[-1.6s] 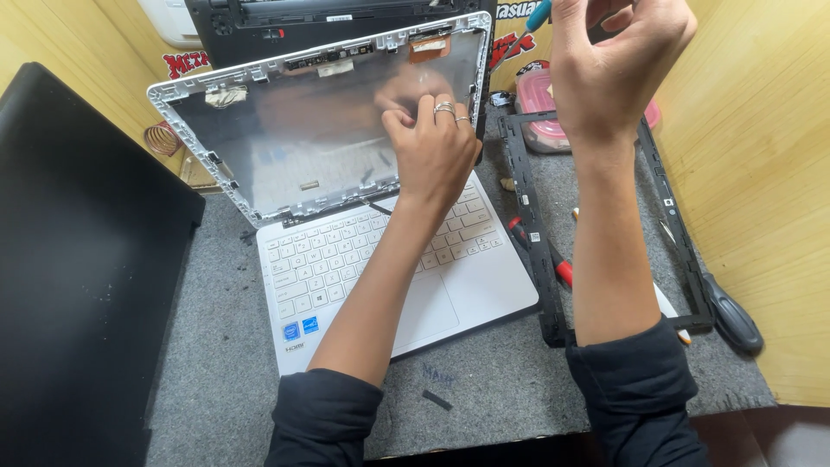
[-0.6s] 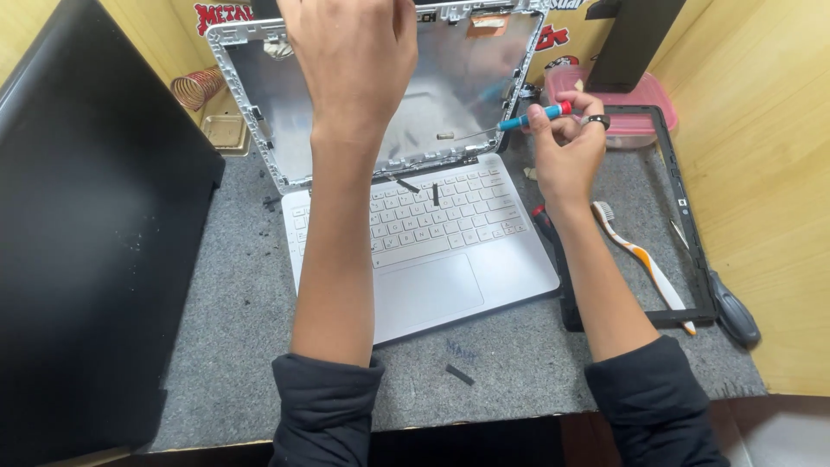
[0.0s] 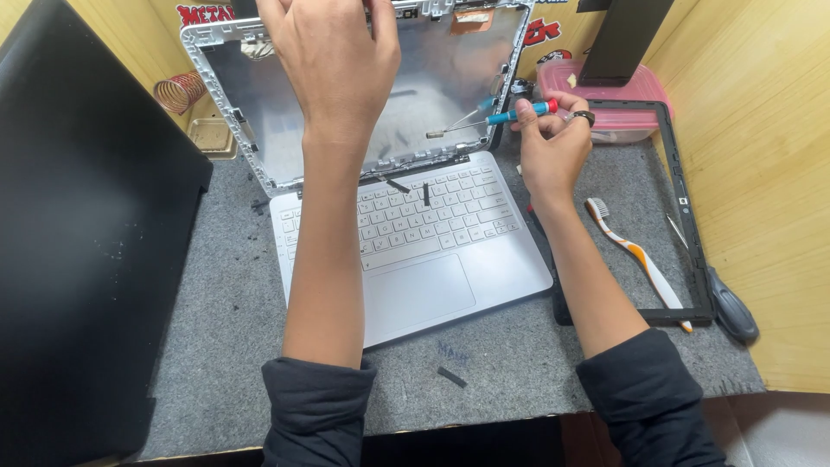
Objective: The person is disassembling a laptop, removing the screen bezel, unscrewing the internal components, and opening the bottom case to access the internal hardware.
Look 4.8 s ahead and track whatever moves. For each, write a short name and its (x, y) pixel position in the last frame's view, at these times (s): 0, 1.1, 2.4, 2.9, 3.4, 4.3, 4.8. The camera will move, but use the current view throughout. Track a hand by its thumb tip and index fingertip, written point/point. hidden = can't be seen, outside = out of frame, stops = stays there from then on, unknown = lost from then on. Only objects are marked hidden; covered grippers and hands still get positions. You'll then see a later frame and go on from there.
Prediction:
teal screwdriver with red cap: (506, 117) (490, 127) (504, 129) (506, 133) (502, 134) (502, 128) (525, 102)
right hand: (520, 100)/(544, 105) (505, 114)/(529, 115) (525, 118)/(540, 118) (523, 119)/(539, 117) (520, 117)/(536, 114) (524, 115)/(538, 113) (549, 96)/(554, 113)

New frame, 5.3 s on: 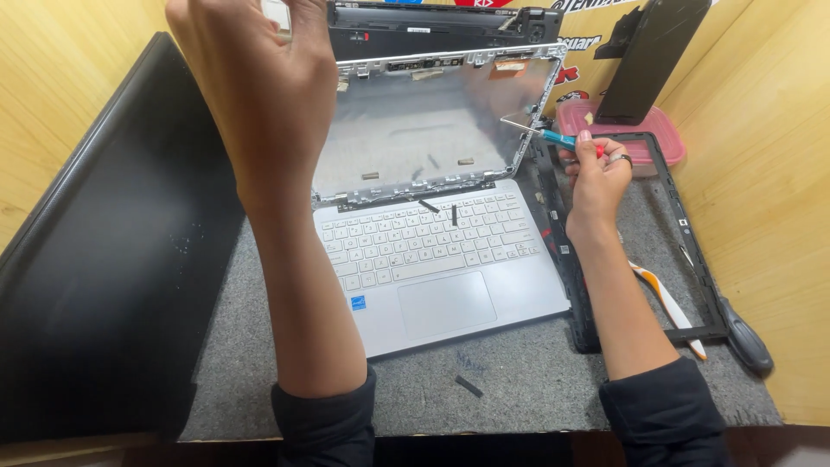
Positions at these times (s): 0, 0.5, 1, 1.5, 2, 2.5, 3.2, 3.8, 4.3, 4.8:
teal screwdriver with red cap: (556, 137) (552, 138) (548, 139) (548, 144) (538, 158) (535, 158) (535, 159) (530, 165) (535, 165) (536, 161)
small black strip: (454, 215) (454, 215) (454, 215) (454, 215) (462, 224) (470, 232) (481, 251) hidden hidden hidden
small black strip: (468, 385) (468, 385) (468, 385) (468, 385) (468, 385) (468, 385) (468, 385) (471, 394) (240, 310) hidden
left hand: outside/(262, 49) outside/(271, 30) (427, 211)/(426, 210) (422, 203)/(422, 198) (411, 222)/(435, 225) (449, 230)/(455, 236) (488, 259)/(491, 261) (456, 386)/(457, 387) (240, 334)/(227, 310) (305, 102)/(257, 108)
right hand: (585, 132)/(588, 145) (581, 133)/(589, 144) (580, 132)/(590, 143) (580, 132)/(592, 143) (568, 143)/(580, 155) (559, 140)/(574, 148) (557, 141)/(573, 150) (551, 144)/(567, 153) (557, 145)/(573, 153) (562, 142)/(576, 150)

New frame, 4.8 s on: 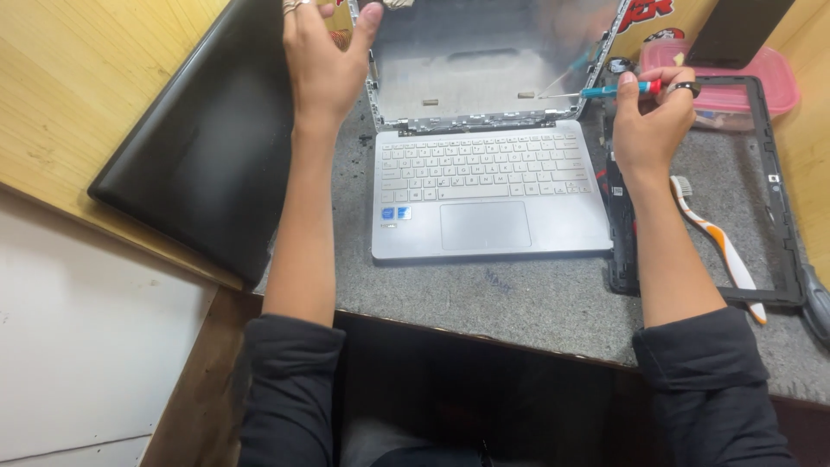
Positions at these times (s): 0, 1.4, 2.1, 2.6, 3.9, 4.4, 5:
teal screwdriver with red cap: (599, 92) (572, 63) (573, 54) (579, 50) (542, 62) (726, 98) (709, 114)
left hand: (373, 5)/(335, 14) (357, 133)/(350, 138) (371, 106)/(369, 103) (383, 85)/(387, 78) (437, 107)/(353, 71) (423, 104)/(350, 68) (424, 102)/(349, 66)
right hand: (631, 72)/(646, 80) (627, 76)/(645, 80) (607, 78)/(628, 70) (617, 75)/(645, 61) (593, 84)/(623, 75) (774, 77)/(781, 72) (739, 112)/(754, 123)

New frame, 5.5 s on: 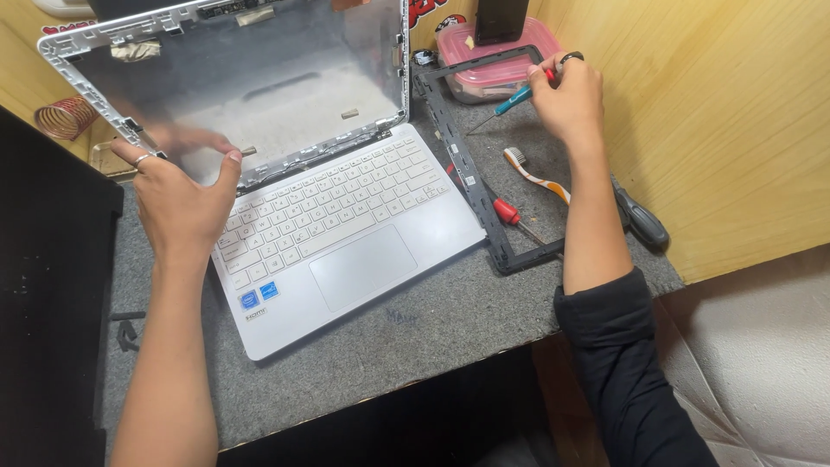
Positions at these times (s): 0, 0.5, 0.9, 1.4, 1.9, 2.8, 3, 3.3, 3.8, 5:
teal screwdriver with red cap: (512, 101) (505, 98) (495, 103) (474, 122) (485, 126) stops
left hand: (232, 153)/(108, 142) (231, 153)/(109, 142) (231, 155)/(110, 145) (230, 155)/(107, 143) (228, 155)/(117, 140) (339, 181)/(339, 166) (332, 182)/(333, 170) (326, 173)/(322, 165) (323, 174)/(325, 170) (339, 188)/(341, 189)
right hand: (534, 69)/(538, 84) (526, 84)/(527, 89) (514, 90)/(515, 96) (468, 133)/(455, 110) (478, 107)/(475, 111) (350, 171)/(338, 174) (351, 170)/(342, 156) (344, 174)/(336, 165) (351, 158)/(345, 152) (352, 169)/(352, 170)

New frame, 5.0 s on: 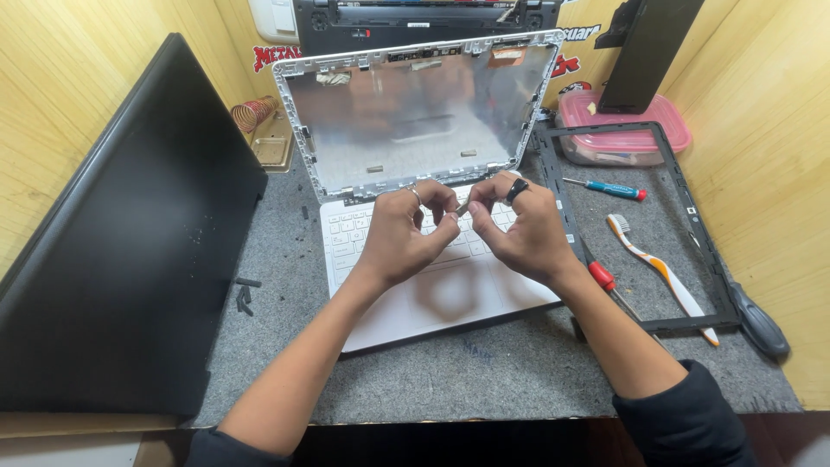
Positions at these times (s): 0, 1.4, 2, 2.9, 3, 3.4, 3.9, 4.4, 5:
piece of beige tape: (463, 208) (456, 206) (454, 220) (477, 209) (474, 206) (458, 207) (446, 205) (452, 204) (469, 220)
left hand: (454, 215)/(455, 216) (437, 208)/(450, 196) (444, 215)/(447, 211) (471, 227)/(468, 220) (465, 223)/(463, 215) (455, 201)/(451, 209) (441, 181)/(439, 206) (446, 203)/(444, 197) (453, 212)/(453, 207)
right hand: (470, 201)/(469, 202) (462, 213)/(456, 209) (457, 214)/(457, 218) (484, 195)/(479, 210) (483, 191)/(477, 205) (461, 209)/(460, 199) (465, 211)/(464, 203) (466, 214)/(463, 210) (464, 202)/(466, 200)

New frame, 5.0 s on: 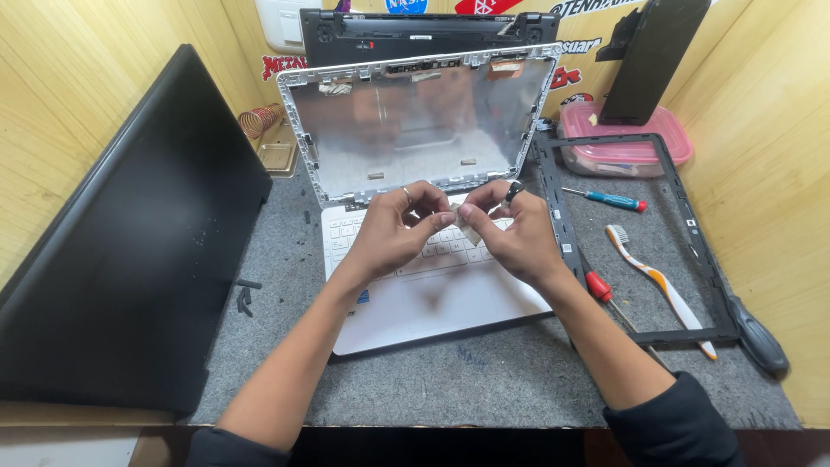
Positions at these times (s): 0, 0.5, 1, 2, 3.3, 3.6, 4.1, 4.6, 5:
white and orange toothbrush: (659, 280) (659, 280) (674, 220) (444, 255) (452, 290) (446, 291) (447, 315) (442, 366) (600, 308)
piece of beige tape: (467, 227) (626, 200) (638, 244) stops
left hand: (450, 218)/(450, 214) (425, 199)/(428, 195) (395, 195)/(396, 193) (310, 150)/(332, 163) (301, 151)/(333, 140) (302, 150)/(333, 137) (305, 150)/(335, 135) (305, 147)/(326, 128) (286, 126)/(298, 104)
right hand: (462, 209)/(464, 207) (645, 178)/(650, 180) (670, 230)/(691, 231) (446, 263)/(459, 243) (464, 314)/(472, 287) (461, 295)/(494, 335) (457, 328)/(460, 298) (455, 385)/(453, 351) (601, 320)/(645, 354)

